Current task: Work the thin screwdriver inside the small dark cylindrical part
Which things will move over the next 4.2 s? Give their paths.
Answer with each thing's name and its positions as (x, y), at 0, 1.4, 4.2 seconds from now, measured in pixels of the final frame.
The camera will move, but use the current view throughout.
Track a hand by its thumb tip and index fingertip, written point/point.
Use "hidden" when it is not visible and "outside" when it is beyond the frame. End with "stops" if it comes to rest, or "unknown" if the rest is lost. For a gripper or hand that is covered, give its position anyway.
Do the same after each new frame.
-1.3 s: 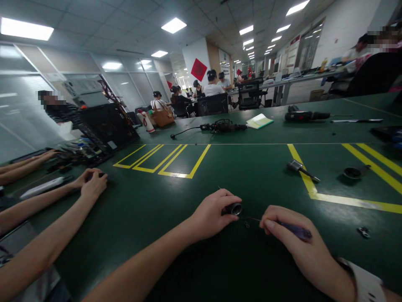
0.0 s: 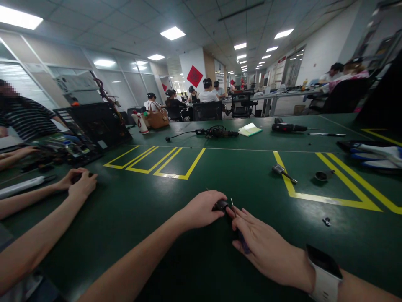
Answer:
thin screwdriver with purple handle: (241, 233) (320, 255) hidden
dark cylindrical part with shaft: (221, 205) (252, 231) (252, 249)
left hand: (222, 215)/(229, 202) (259, 243)/(254, 215) (257, 253)/(256, 238)
right hand: (237, 245)/(233, 237) (295, 238)/(299, 269) unknown

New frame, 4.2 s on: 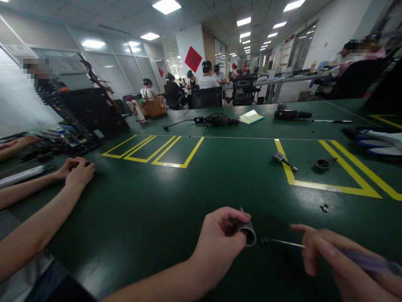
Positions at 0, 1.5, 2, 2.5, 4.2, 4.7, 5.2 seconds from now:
thin screwdriver with purple handle: hidden hidden hidden (329, 258) hidden hidden (320, 273)
dark cylindrical part with shaft: (247, 234) (254, 240) (254, 242) (246, 229) (254, 237) (252, 241) (224, 201)
left hand: (251, 238)/(251, 224) (260, 247)/(259, 231) (254, 245)/(261, 234) (249, 236)/(253, 221) (257, 242)/(260, 225) (249, 236)/(263, 230) (226, 200)/(232, 192)

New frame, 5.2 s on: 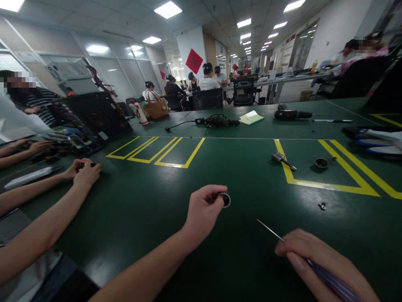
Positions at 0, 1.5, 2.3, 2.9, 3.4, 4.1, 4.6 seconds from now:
thin screwdriver with purple handle: (311, 265) (281, 258) (322, 194) (250, 243) (294, 217) (280, 214) (297, 225)
dark cylindrical part with shaft: (224, 200) (251, 172) stops
dark cylindrical part with shaft: (279, 158) (279, 158) (277, 150) (221, 189) (228, 204) (233, 214) (234, 216)
left hand: (225, 199)/(231, 191) (270, 162)/(262, 149) (283, 159)/(281, 147) (227, 197)/(228, 180) (228, 211)/(230, 192) (235, 223)/(237, 203) (236, 224)/(239, 204)
right hand: (286, 256)/(278, 256) (272, 258)/(262, 262) (308, 196)/(303, 189) (250, 252)/(238, 234) (274, 208)/(274, 232) (264, 207)/(270, 231) (277, 216)/(268, 230)

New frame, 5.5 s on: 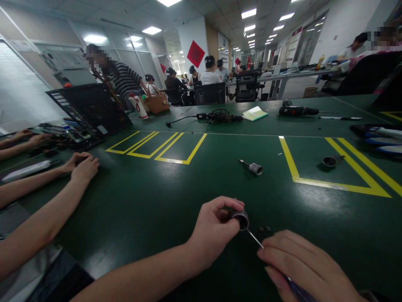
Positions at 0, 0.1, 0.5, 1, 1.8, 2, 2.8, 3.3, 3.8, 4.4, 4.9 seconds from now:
thin screwdriver with purple handle: (283, 274) (282, 273) (308, 217) (295, 207) (307, 246) (302, 258) (295, 228) (298, 250) (285, 266) (277, 272) (309, 266)
left hand: (242, 224)/(244, 214) (243, 225)/(245, 214) (240, 220)/(241, 210) (239, 218)/(240, 205) (248, 222)/(246, 206) (249, 223)/(247, 208) (246, 229)/(248, 212) (247, 224)/(245, 209) (247, 225)/(248, 213) stops
right hand: (274, 261)/(259, 263) (273, 260)/(257, 262) (286, 208)/(287, 230) (281, 196)/(284, 211) (283, 239)/(271, 238) (280, 251)/(267, 242) (273, 221)/(266, 235) (275, 244)/(264, 238) (268, 255)/(252, 252) (269, 259)/(257, 263) (278, 243)/(271, 251)

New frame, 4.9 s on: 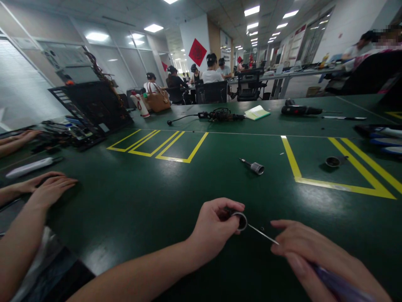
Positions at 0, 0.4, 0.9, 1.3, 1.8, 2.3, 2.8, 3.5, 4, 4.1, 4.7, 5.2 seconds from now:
thin screwdriver with purple handle: (311, 266) (295, 211) (292, 215) (303, 239) (296, 257) (289, 267) (296, 252) (291, 208) (297, 213) (299, 214) (299, 216) (288, 214)
dark cylindrical part with shaft: (239, 221) (236, 212) (238, 212) (242, 216) (243, 223) (242, 224) (231, 207) (239, 196) (247, 194) (248, 194) (251, 206) (242, 202)
left hand: (244, 219)/(246, 212) (241, 220)/(242, 203) (242, 220)/(241, 203) (245, 220)/(248, 206) (242, 221)/(254, 213) (238, 220)/(254, 215) (229, 207)/(241, 201) (238, 218)/(241, 188) (242, 218)/(244, 187) (245, 217)/(247, 185) (260, 224)/(256, 202) (257, 211)/(247, 206)
right hand: (280, 243)/(272, 250) (278, 200)/(281, 217) (274, 204)/(277, 222) (280, 234)/(269, 236) (274, 251)/(260, 243) (274, 255)/(256, 254) (276, 244)/(264, 239) (276, 198)/(270, 203) (285, 194)/(293, 216) (286, 194)/(296, 219) (282, 196)/(297, 221) (281, 206)/(270, 209)

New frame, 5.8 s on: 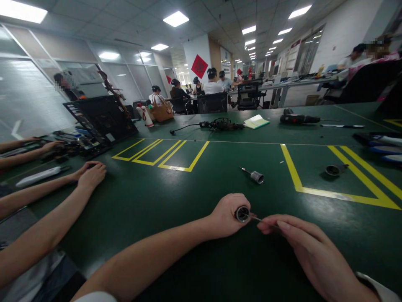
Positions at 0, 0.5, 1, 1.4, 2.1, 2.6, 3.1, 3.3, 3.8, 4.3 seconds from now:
dark cylindrical part with shaft: (242, 214) (242, 211) (239, 206) (240, 206) (240, 206) (241, 208) (240, 206) (238, 203) (239, 204) (237, 200)
left hand: (255, 219)/(247, 218) (253, 214)/(246, 213) (249, 210)/(243, 209) (248, 209)/(242, 208) (247, 207)/(242, 205) (244, 206)/(242, 206) (244, 205)/(241, 205) (242, 202)/(239, 202) (245, 205)/(240, 203) (243, 201)/(238, 199)
right hand: (276, 219)/(263, 223) (278, 229)/(266, 229) (270, 220)/(258, 217) (265, 222)/(254, 218) stops

